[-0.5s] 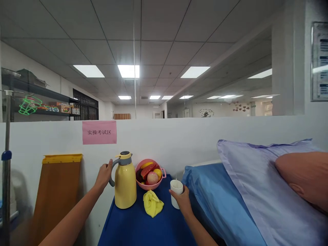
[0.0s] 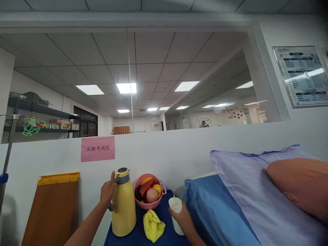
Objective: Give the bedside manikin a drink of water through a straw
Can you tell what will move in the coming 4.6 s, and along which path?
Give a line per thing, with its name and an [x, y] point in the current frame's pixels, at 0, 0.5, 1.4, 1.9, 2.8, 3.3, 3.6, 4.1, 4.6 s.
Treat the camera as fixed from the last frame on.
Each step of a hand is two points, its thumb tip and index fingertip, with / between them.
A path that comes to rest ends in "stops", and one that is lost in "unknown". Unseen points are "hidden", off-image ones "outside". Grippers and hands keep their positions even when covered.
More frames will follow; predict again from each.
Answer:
yellow thermos jug with grey handle: [126, 203] [126, 209] hidden hidden outside outside outside outside outside
white cup with straw: [177, 216] outside hidden hidden hidden hidden hidden hidden hidden
right hand: [172, 207]/[177, 201] outside/[198, 241] unknown

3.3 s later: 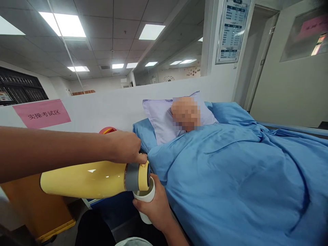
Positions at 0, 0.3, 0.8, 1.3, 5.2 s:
yellow thermos jug with grey handle: [94, 179] [96, 177] [101, 173] [108, 169] hidden
white cup with straw: [145, 199] [147, 197] [148, 193] [152, 192] [202, 137]
left hand: [148, 158]/[133, 158] [150, 157]/[136, 156] [152, 154]/[133, 154] [157, 151]/[137, 152] [162, 139]/[156, 140]
right hand: [136, 201]/[143, 181] [138, 199]/[145, 178] [140, 194]/[148, 175] [145, 190]/[152, 173] [197, 131]/[201, 128]

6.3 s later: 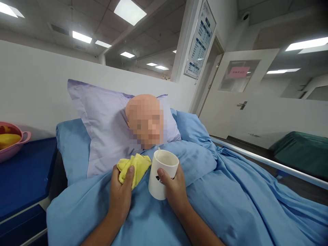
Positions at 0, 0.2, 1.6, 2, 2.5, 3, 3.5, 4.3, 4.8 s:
white cup with straw: [162, 175] [163, 175] [163, 170] [162, 170] [162, 170] [162, 171] [162, 171] [162, 171] [173, 171]
yellow cloth: [134, 169] [136, 171] [137, 173] [137, 173] [137, 173] [136, 174] [136, 174] [137, 173] [151, 149]
left hand: [132, 166]/[129, 163] [135, 168]/[131, 166] [137, 171]/[133, 169] [137, 171]/[133, 168] [137, 172]/[133, 168] [137, 173]/[133, 169] [137, 172]/[133, 169] [137, 173]/[132, 168] [146, 156]/[151, 147]
right hand: [158, 167]/[161, 160] [158, 165]/[160, 159] [162, 153]/[158, 155] [161, 154]/[158, 153] [160, 155]/[157, 154] [160, 155]/[157, 154] [160, 156]/[157, 154] [160, 156]/[158, 155] [173, 161]/[174, 155]

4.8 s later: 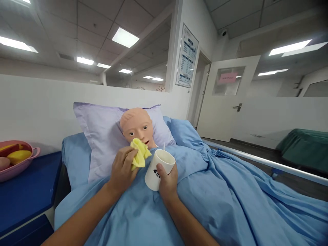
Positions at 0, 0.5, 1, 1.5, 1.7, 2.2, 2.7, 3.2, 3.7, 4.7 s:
white cup with straw: [159, 170] [160, 169] [160, 169] [160, 169] [160, 169] [160, 169] [159, 169] [157, 170] [149, 174] [149, 174]
yellow cloth: [140, 152] [147, 149] [154, 145] [150, 152] [149, 152] [149, 152] [149, 147] [140, 158] [127, 177] [128, 181]
left hand: [136, 159]/[139, 151] [146, 156]/[151, 152] [151, 150]/[156, 148] [148, 160]/[152, 154] [146, 156]/[152, 150] [146, 159]/[151, 154] [147, 154]/[154, 150] [140, 160]/[137, 156] [129, 172]/[125, 172] [130, 174]/[128, 174]
right hand: [157, 162]/[161, 157] [162, 157]/[163, 155] [162, 158]/[163, 155] [160, 158]/[162, 154] [160, 158]/[162, 154] [158, 158]/[161, 154] [158, 158]/[161, 153] [153, 160]/[156, 156] [146, 168]/[147, 161] [146, 163]/[147, 161]

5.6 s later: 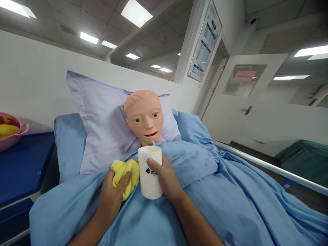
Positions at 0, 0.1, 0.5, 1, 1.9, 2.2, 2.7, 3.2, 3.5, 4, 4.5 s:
white cup with straw: [151, 172] [151, 174] [153, 172] [167, 172] [166, 174] [164, 173] [164, 174] [163, 173] [163, 174] [116, 169] [77, 165]
yellow cloth: [126, 176] [126, 177] [127, 176] [161, 132] [156, 132] [149, 147] [155, 130] [160, 129] [154, 135] [25, 198] outside
left hand: [132, 169]/[128, 167] [131, 169]/[127, 167] [133, 170]/[128, 166] [153, 143]/[158, 138] [157, 146]/[165, 143] [150, 157]/[156, 153] [157, 147]/[163, 142] [158, 143]/[166, 138] [155, 151]/[161, 145] [8, 204]/[19, 185] outside
right hand: [147, 159]/[146, 155] [146, 159]/[145, 154] [152, 158]/[149, 153] [170, 161]/[169, 152] [169, 162]/[167, 153] [165, 163]/[164, 153] stops

